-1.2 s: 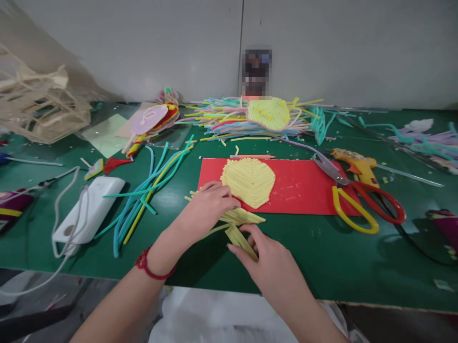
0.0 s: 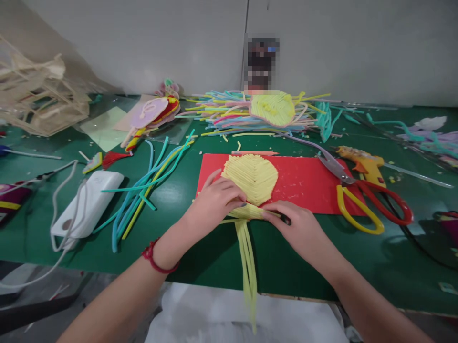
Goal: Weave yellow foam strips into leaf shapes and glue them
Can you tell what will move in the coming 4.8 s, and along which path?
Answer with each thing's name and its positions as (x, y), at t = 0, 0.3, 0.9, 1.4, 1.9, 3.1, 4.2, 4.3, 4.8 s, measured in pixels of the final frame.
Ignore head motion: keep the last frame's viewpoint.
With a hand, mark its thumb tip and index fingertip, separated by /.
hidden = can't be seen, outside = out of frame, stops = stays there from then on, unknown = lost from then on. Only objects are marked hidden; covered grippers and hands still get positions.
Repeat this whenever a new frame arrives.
bundle of pale yellow strips: (241, 215) (248, 217) (248, 219) (251, 220) stops
left hand: (244, 203)/(243, 205) (227, 196)/(233, 193) (253, 239)/(244, 206) (253, 235)/(243, 205) (248, 229)/(242, 201) (252, 234)/(246, 202) (250, 232)/(249, 205) unknown
right hand: (264, 212)/(261, 214) (272, 215)/(271, 222) (271, 217)/(265, 214) (274, 219)/(271, 217) (275, 218)/(270, 218) (273, 219)/(267, 216) (268, 216)/(260, 212) stops

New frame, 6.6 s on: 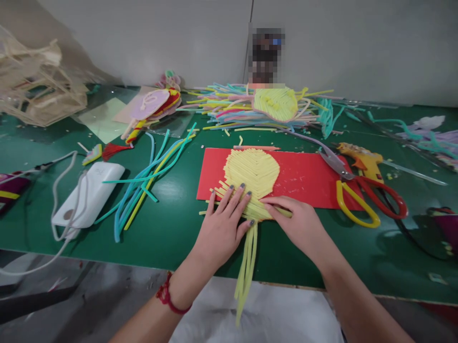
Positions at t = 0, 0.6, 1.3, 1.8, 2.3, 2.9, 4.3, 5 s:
bundle of pale yellow strips: (254, 212) (254, 210) (254, 210) (261, 206) (275, 205) (279, 206) stops
right hand: (268, 205)/(260, 203) (266, 201)/(258, 201) (265, 202)/(258, 201) (271, 195)/(272, 196) (275, 192)/(272, 187) (271, 195)/(274, 200) (266, 204)/(266, 206) (268, 198)/(266, 197)

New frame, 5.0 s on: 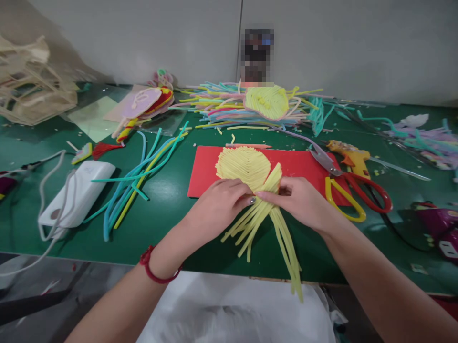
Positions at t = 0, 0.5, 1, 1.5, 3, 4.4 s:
bundle of pale yellow strips: (266, 204) (266, 203) (264, 210) (281, 187) (267, 194) (267, 196)
left hand: (252, 199)/(254, 201) (249, 200)/(250, 205) (247, 208)/(243, 217) (237, 199)/(243, 198) (253, 180)/(251, 185) (257, 182)/(250, 188)
right hand: (256, 194)/(255, 194) (256, 194)/(255, 192) (253, 207)/(252, 207) (277, 174)/(274, 176) (263, 185)/(265, 187) (258, 188)/(258, 189)

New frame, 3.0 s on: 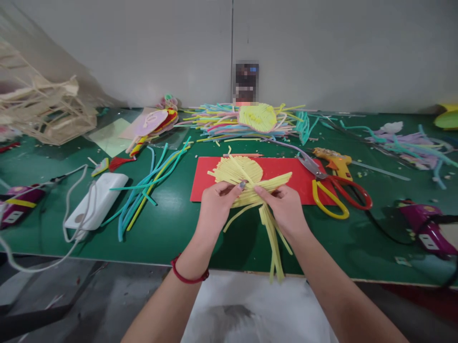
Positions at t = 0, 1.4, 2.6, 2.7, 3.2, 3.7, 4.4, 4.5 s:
bundle of pale yellow strips: (258, 195) (258, 197) (257, 181) (257, 181) (256, 182) (256, 184) (259, 178) (258, 177)
left hand: (245, 183)/(244, 188) (248, 185)/(243, 191) (247, 176)/(247, 176) (246, 174)/(246, 175) (247, 172)/(244, 177) (247, 174)/(245, 179) (246, 170)/(245, 171) (246, 169)/(245, 170)
right hand: (253, 187)/(257, 190) (249, 190)/(251, 192) (252, 172)/(254, 175) (252, 173)/(253, 175) (250, 175)/(251, 178) (250, 178)/(251, 180) (253, 170)/(252, 171) (253, 170)/(252, 171)

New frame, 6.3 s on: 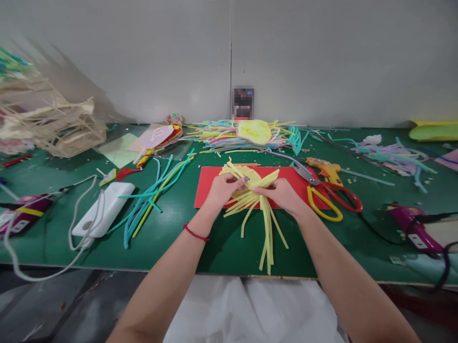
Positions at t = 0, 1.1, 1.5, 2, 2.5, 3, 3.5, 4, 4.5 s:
left hand: (248, 179)/(244, 183) (232, 167)/(227, 172) (251, 185)/(246, 181) (245, 182)/(241, 172) (247, 181)/(244, 178) (247, 184)/(244, 182) stops
right hand: (251, 191)/(250, 184) (249, 186)/(250, 183) (256, 178)/(256, 179) (253, 181)/(254, 179) (257, 177)/(255, 177) (253, 184)/(254, 180) stops

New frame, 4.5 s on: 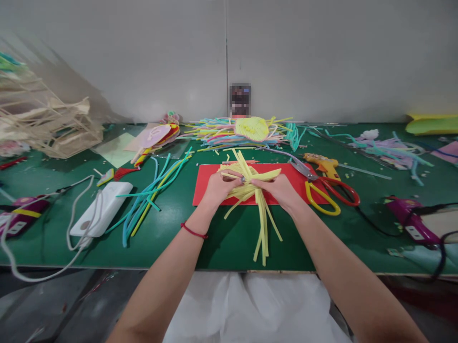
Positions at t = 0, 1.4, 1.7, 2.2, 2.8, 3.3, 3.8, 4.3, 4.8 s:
right hand: (249, 181)/(251, 177) (247, 187)/(247, 180) (249, 182)/(249, 178) (248, 183)/(248, 178) (246, 185)/(245, 179) (251, 171)/(249, 174) (254, 172)/(254, 174) (251, 174)/(251, 174) (249, 179)/(249, 178)

